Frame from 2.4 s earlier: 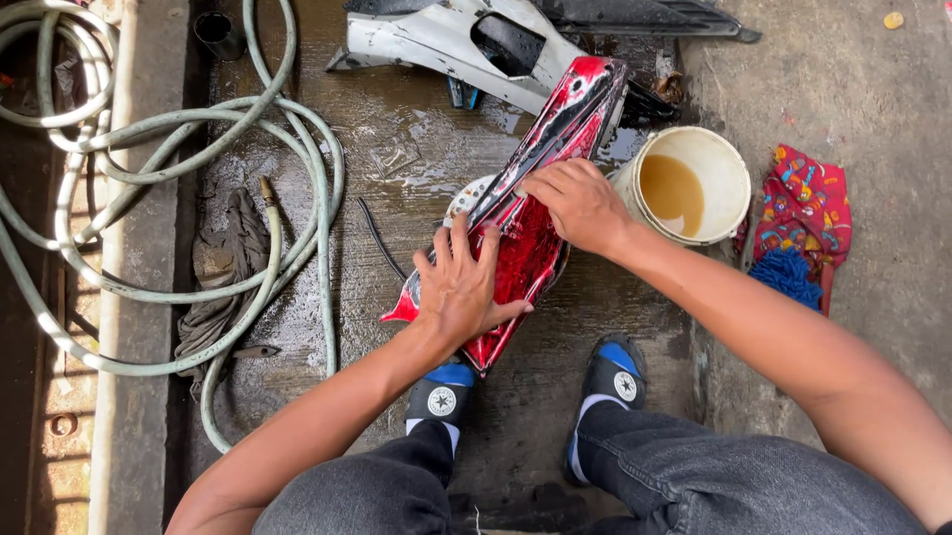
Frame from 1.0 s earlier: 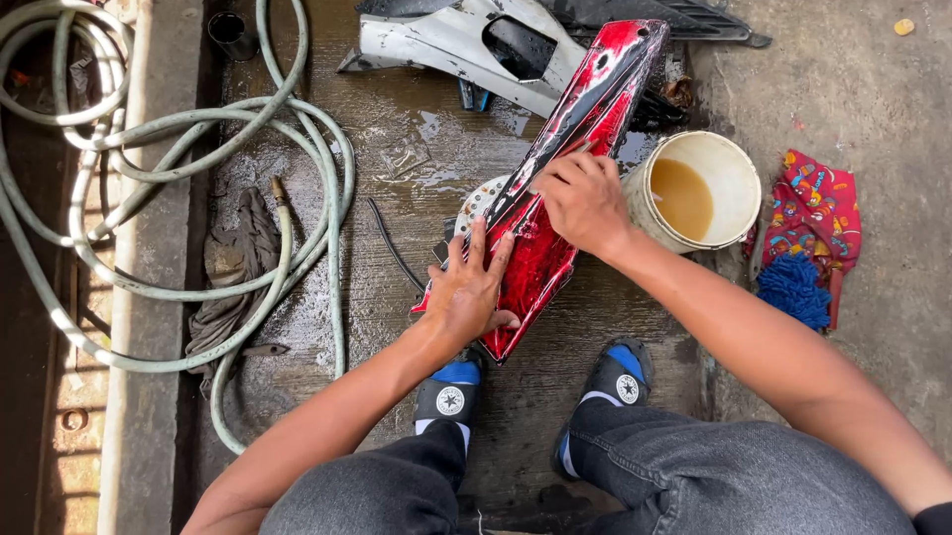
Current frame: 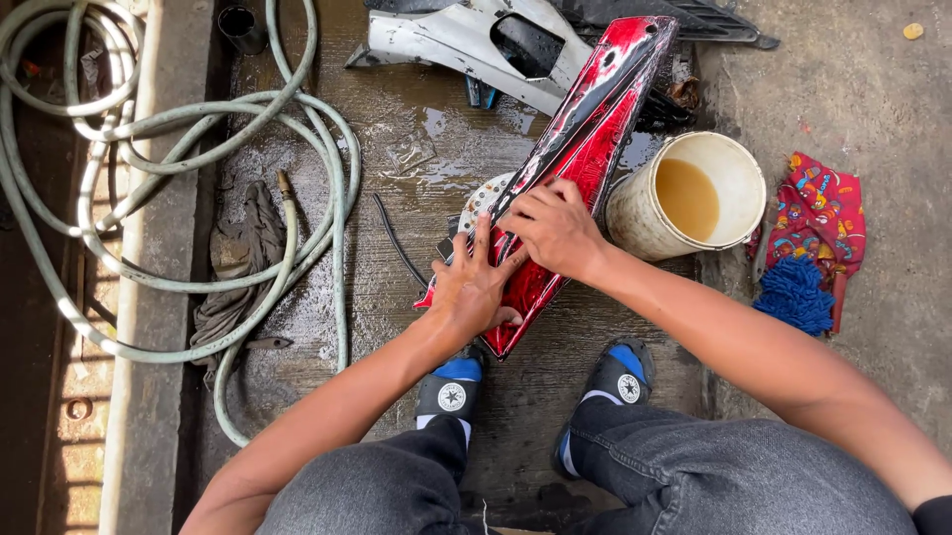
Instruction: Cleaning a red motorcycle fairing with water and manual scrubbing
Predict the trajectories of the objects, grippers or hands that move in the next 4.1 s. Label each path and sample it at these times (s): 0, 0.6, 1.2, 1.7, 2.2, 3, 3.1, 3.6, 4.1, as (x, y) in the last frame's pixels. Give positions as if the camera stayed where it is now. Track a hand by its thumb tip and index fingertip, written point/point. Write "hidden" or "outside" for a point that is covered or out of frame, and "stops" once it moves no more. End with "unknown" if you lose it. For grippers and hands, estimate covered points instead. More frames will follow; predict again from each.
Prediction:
thin brown scrubbing brush: hidden hidden hidden hidden hidden hidden hidden (536, 189) (571, 151)
right hand: (515, 226)/(509, 228) (528, 206)/(521, 207) (537, 189)/(527, 193) (524, 210)/(518, 212) (520, 238)/(512, 228) (511, 222)/(502, 225) (516, 214)/(506, 217) (522, 213)/(511, 215) (546, 177)/(537, 180)

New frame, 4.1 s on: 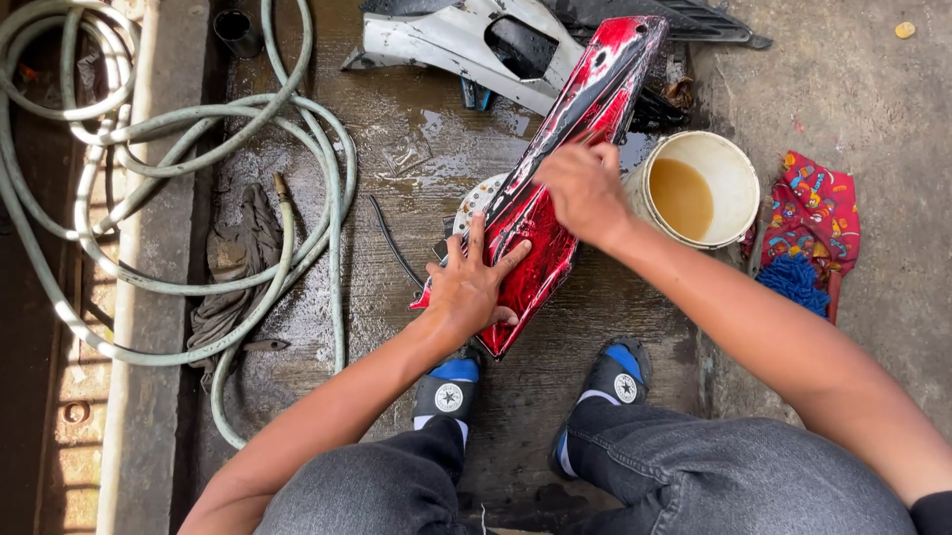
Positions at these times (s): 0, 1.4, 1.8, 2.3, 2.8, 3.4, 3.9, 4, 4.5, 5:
thin brown scrubbing brush: (570, 152) (558, 170) hidden hidden hidden (532, 188) (534, 183) (534, 182) hidden hidden
left hand: (514, 321)/(526, 240) (514, 323)/(526, 242) (513, 321)/(526, 241) (513, 324)/(526, 244) (512, 327)/(525, 245) (503, 338)/(526, 247) stops
right hand: (545, 177)/(536, 180) (535, 189)/(526, 190) (529, 194)/(521, 197) (536, 190)/(532, 192) (516, 216)/(505, 222) (516, 212)/(506, 216) (527, 193)/(521, 191) (517, 218)/(505, 222) (528, 193)/(519, 195) (537, 184)/(529, 185)

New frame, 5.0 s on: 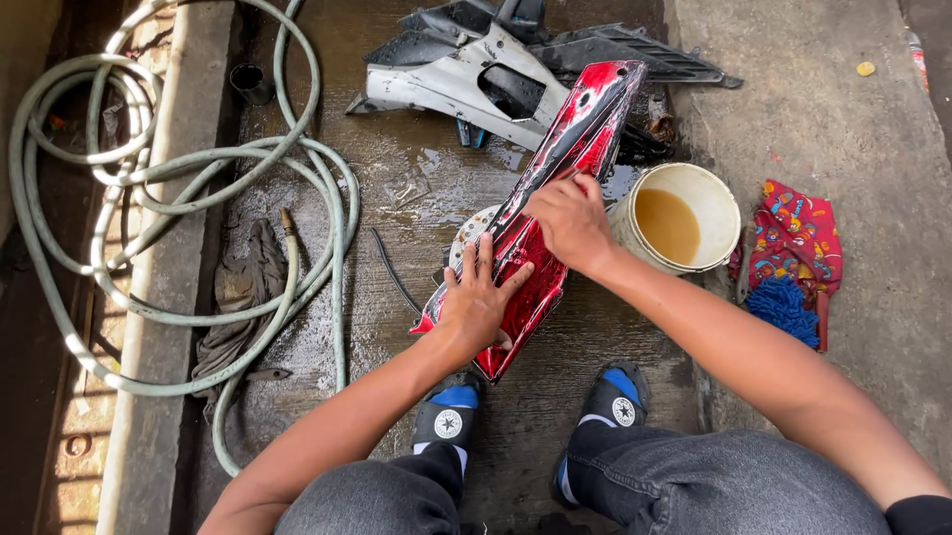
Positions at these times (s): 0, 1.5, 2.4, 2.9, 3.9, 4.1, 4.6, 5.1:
thin brown scrubbing brush: hidden hidden hidden (564, 181) hidden hidden hidden (526, 231)
right hand: (535, 210)/(527, 211) (511, 241)/(500, 243) (540, 209)/(530, 212) (546, 201)/(538, 202) (520, 236)/(504, 243) (537, 214)/(526, 215) (514, 252)/(497, 246) (664, 187)/(659, 189)

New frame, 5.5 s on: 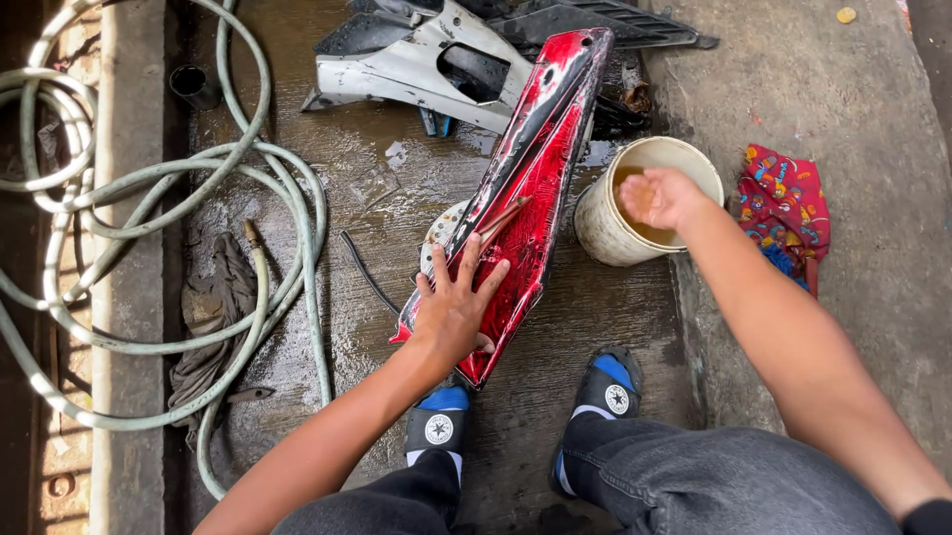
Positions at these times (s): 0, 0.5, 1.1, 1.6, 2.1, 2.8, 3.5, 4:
thin brown scrubbing brush: (501, 221) (502, 224) (516, 209) (529, 183) (542, 158) hidden hidden hidden
right hand: (648, 170)/(633, 178) (496, 226)/(488, 217) (510, 222)/(502, 217) (530, 171)/(535, 164) (527, 178)/(523, 182) (541, 158)/(537, 157) (528, 182)/(523, 188) (537, 164)/(533, 163)

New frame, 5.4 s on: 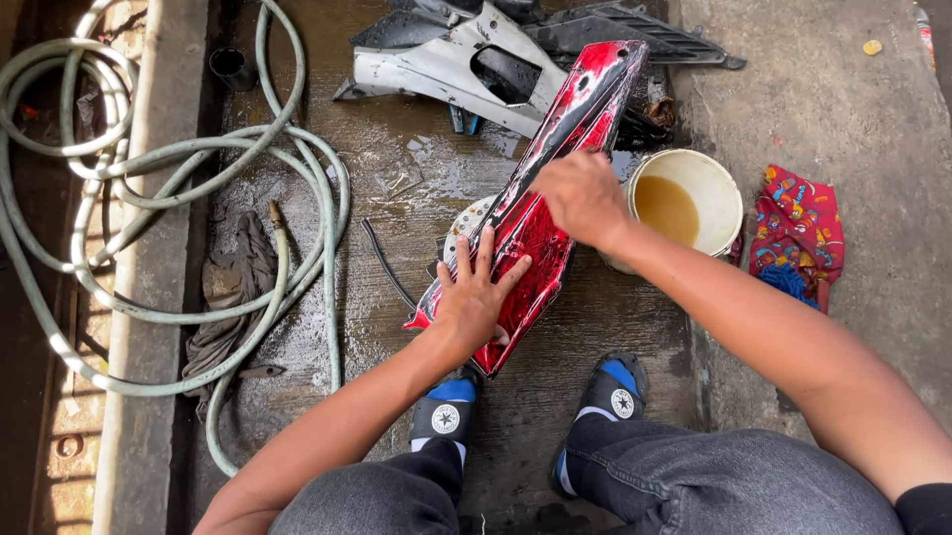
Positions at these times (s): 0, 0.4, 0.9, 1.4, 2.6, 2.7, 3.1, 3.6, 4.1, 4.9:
thin brown scrubbing brush: hidden hidden hidden (549, 182) hidden hidden hidden (540, 205) stops
right hand: (545, 184)/(538, 188) (539, 191)/(533, 190) (546, 184)/(539, 185) (533, 201)/(524, 207) (536, 196)/(527, 197) (546, 184)/(537, 184) (552, 172)/(543, 176) (512, 223)/(504, 229) (505, 240)/(498, 240) (505, 228)/(498, 231)

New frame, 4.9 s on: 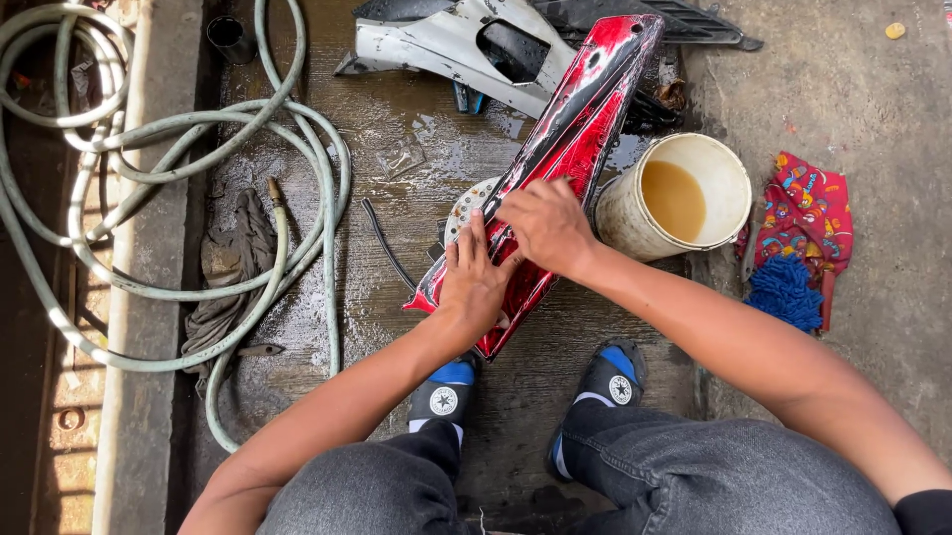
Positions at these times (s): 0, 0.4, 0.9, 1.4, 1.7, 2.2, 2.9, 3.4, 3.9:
thin brown scrubbing brush: (540, 195) (531, 203) (551, 180) (571, 156) (566, 162) (557, 172) (544, 186) hidden hidden
right hand: (509, 214)/(502, 217) (505, 231)/(497, 233) (522, 208)/(512, 210) (548, 168)/(535, 179) (540, 182)/(530, 190) (548, 185)/(537, 181) (535, 229)/(508, 218) (560, 195)/(535, 176) (591, 149)/(567, 143)

